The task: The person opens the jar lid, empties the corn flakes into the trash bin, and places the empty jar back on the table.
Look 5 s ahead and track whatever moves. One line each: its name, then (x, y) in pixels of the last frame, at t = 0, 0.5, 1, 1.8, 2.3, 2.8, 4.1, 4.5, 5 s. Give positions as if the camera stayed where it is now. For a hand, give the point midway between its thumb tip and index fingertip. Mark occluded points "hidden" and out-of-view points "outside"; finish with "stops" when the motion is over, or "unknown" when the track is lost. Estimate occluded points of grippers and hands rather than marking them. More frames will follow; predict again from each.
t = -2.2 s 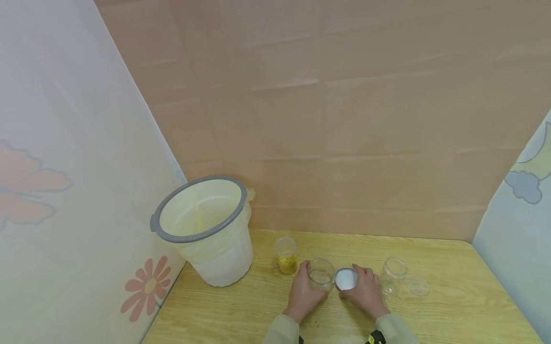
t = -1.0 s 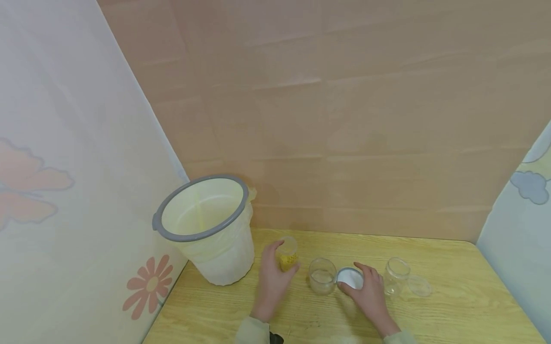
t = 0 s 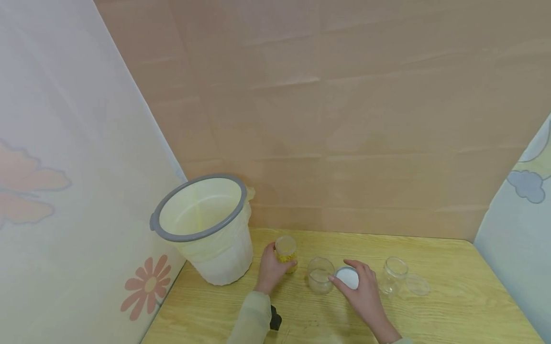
clear plastic corn flakes jar: (287, 257) (286, 257) (288, 258) (302, 273) (309, 285) (317, 291) (321, 293) stops
clear plastic jar lid: (286, 245) (285, 246) (288, 248) (305, 261) (314, 274) (321, 278) (324, 280) stops
left hand: (291, 256) (291, 257) (294, 259) (311, 275) (318, 288) (326, 294) (339, 298) (338, 300) (341, 309)
right hand: (343, 272) (343, 272) (342, 272) (331, 274) (319, 283) stops

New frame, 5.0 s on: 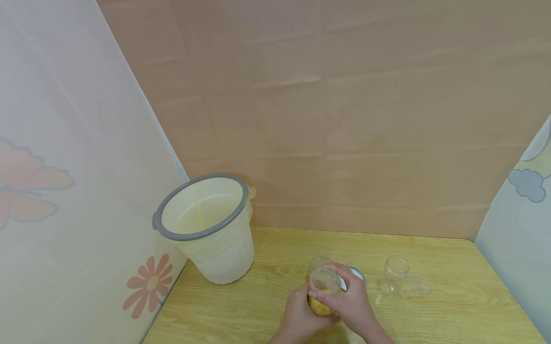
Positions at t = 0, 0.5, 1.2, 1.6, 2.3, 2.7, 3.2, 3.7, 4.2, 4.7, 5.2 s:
right hand: (321, 284) (331, 282) (333, 285) (323, 288) (326, 285) (332, 285) (338, 283) (330, 283) (323, 284) (332, 283) (331, 284)

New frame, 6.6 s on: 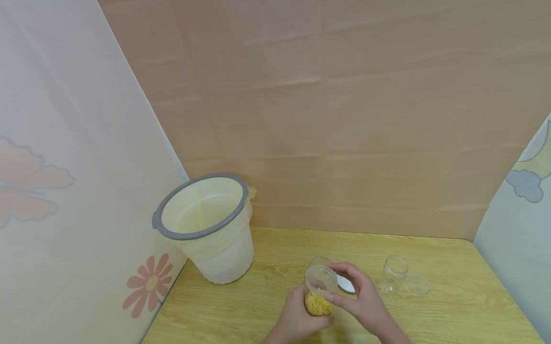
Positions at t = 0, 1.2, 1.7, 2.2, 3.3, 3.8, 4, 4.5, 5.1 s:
clear plastic corn flakes jar: (319, 293) (319, 293) (320, 295) (324, 296) (322, 295) (322, 295) (324, 297) (320, 300) (296, 290)
clear plastic jar lid: (322, 279) (322, 279) (322, 281) (327, 283) (324, 282) (324, 281) (327, 277) (333, 274) (339, 272)
left hand: (336, 307) (336, 306) (338, 306) (342, 307) (343, 306) (341, 309) (340, 312) (335, 314) (309, 303)
right hand: (332, 284) (333, 282) (324, 285) (319, 283) (319, 282) (321, 281) (324, 276) (330, 274) (336, 269)

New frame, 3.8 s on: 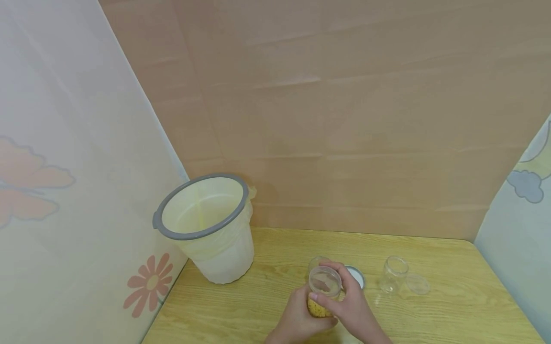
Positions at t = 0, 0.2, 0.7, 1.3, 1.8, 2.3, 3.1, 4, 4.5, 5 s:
clear plastic corn flakes jar: (322, 295) (324, 297) (320, 300) (296, 290) (277, 281) (262, 275) (233, 262) (209, 252) (191, 244) (178, 237)
clear plastic jar lid: (325, 281) (327, 277) (334, 274) (340, 272) (338, 275) (337, 275) (336, 278) stops
left hand: (341, 309) (340, 312) (335, 314) (309, 303) (292, 291) (275, 283) (242, 267) (213, 255) (193, 249) (175, 244)
right hand: (321, 281) (324, 276) (331, 274) (337, 269) (338, 279) (336, 278) stops

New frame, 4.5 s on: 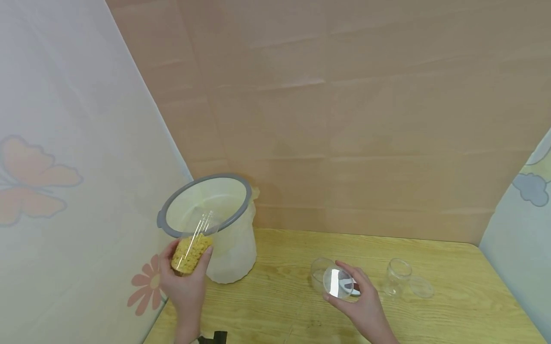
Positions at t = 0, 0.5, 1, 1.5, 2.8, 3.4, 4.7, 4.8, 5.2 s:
clear plastic corn flakes jar: (195, 244) (181, 236) (179, 236) (175, 235) stops
left hand: (196, 248) (178, 243) (177, 243) (168, 242) (165, 238) stops

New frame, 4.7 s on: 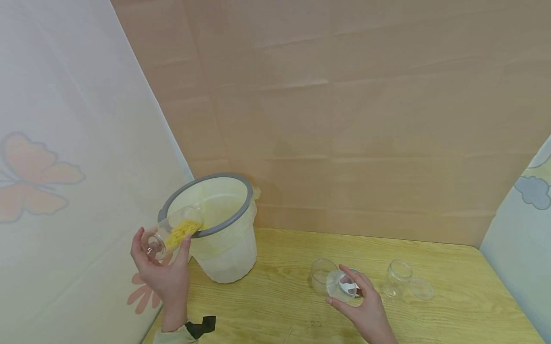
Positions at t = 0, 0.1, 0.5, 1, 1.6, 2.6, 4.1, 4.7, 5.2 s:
clear plastic corn flakes jar: (172, 234) (172, 234) (173, 233) (174, 228) (176, 225) (174, 205) (187, 208) (192, 213) (204, 233)
left hand: (165, 235) (165, 235) (165, 234) (166, 231) (168, 228) (174, 204) (183, 211) (194, 219) (210, 239)

